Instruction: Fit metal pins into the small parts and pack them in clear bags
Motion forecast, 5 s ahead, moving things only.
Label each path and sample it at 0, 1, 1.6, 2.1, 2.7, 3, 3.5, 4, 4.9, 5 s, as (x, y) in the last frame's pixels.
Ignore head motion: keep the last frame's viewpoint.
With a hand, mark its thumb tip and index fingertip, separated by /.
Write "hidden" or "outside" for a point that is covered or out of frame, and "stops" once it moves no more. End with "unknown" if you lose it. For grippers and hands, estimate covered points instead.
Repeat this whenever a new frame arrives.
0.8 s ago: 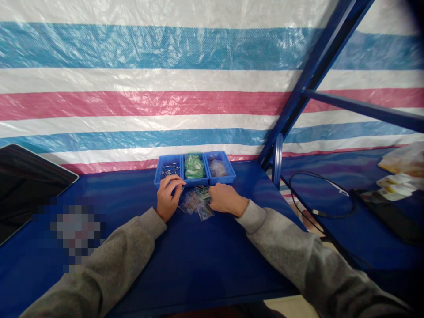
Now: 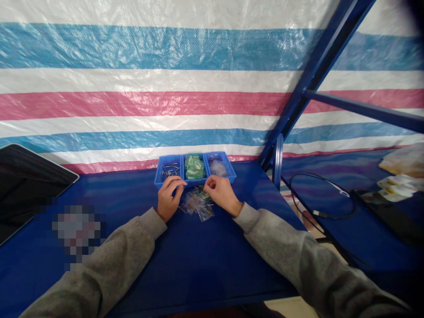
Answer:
thin metal pin: (207, 186) (197, 188) stops
left hand: (182, 186)/(187, 185) (192, 191)/(192, 190) (191, 191)/(191, 191) (193, 194)/(195, 193) (191, 192)/(191, 196) (191, 193)/(192, 194) stops
right hand: (207, 187)/(206, 189) (204, 186)/(204, 188) (200, 189)/(198, 190) (203, 188)/(204, 200) (201, 190)/(199, 191) (201, 189)/(200, 194) (202, 189)/(200, 196) (199, 191)/(198, 196) (201, 190)/(198, 191) (201, 190)/(198, 192)

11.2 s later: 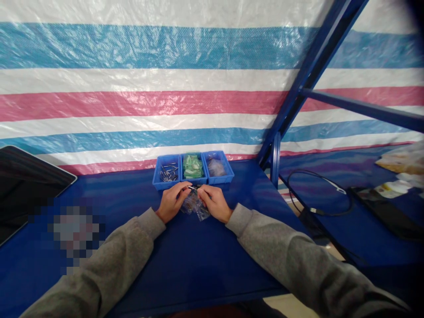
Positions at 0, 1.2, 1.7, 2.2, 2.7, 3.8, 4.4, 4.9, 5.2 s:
right hand: (199, 190)/(199, 200) (198, 190)/(197, 197) (201, 187)/(196, 189) (202, 187)/(196, 189) (202, 186)/(197, 188) (199, 190)/(197, 192) stops

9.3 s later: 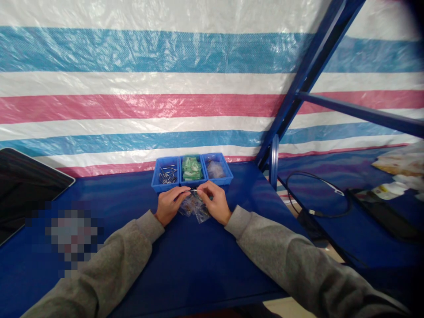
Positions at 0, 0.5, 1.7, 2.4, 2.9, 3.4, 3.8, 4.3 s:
thin metal pin: (193, 191) (193, 191) (195, 189) (196, 191) (193, 193) (193, 190) (193, 191) (170, 174)
left hand: (189, 194)/(191, 191) (189, 195)/(191, 196) (187, 194)/(188, 196) (191, 197)/(193, 195) (191, 197)/(190, 192) (187, 193)/(189, 192) (187, 193)/(189, 193) (169, 179)/(168, 177)

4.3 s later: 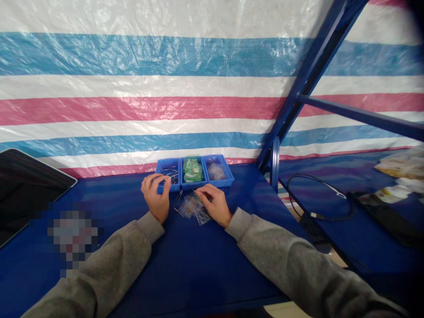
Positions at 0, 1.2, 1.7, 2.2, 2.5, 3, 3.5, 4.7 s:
small clear plastic bag: (203, 216) hidden hidden (202, 214) (200, 211) (194, 198) stops
left hand: (170, 181)/(169, 179) (181, 189)/(183, 187) (182, 190)/(184, 188) (183, 191)/(185, 189) (183, 191)/(186, 190) (187, 193)/(190, 188) (192, 197)/(193, 195) (189, 195)/(191, 193)
right hand: (199, 193)/(195, 195) (194, 212)/(193, 207) (195, 212)/(196, 206) (207, 219)/(201, 203) (206, 220)/(204, 209) (197, 193)/(198, 194) (198, 193)/(197, 195) (198, 195)/(198, 198)

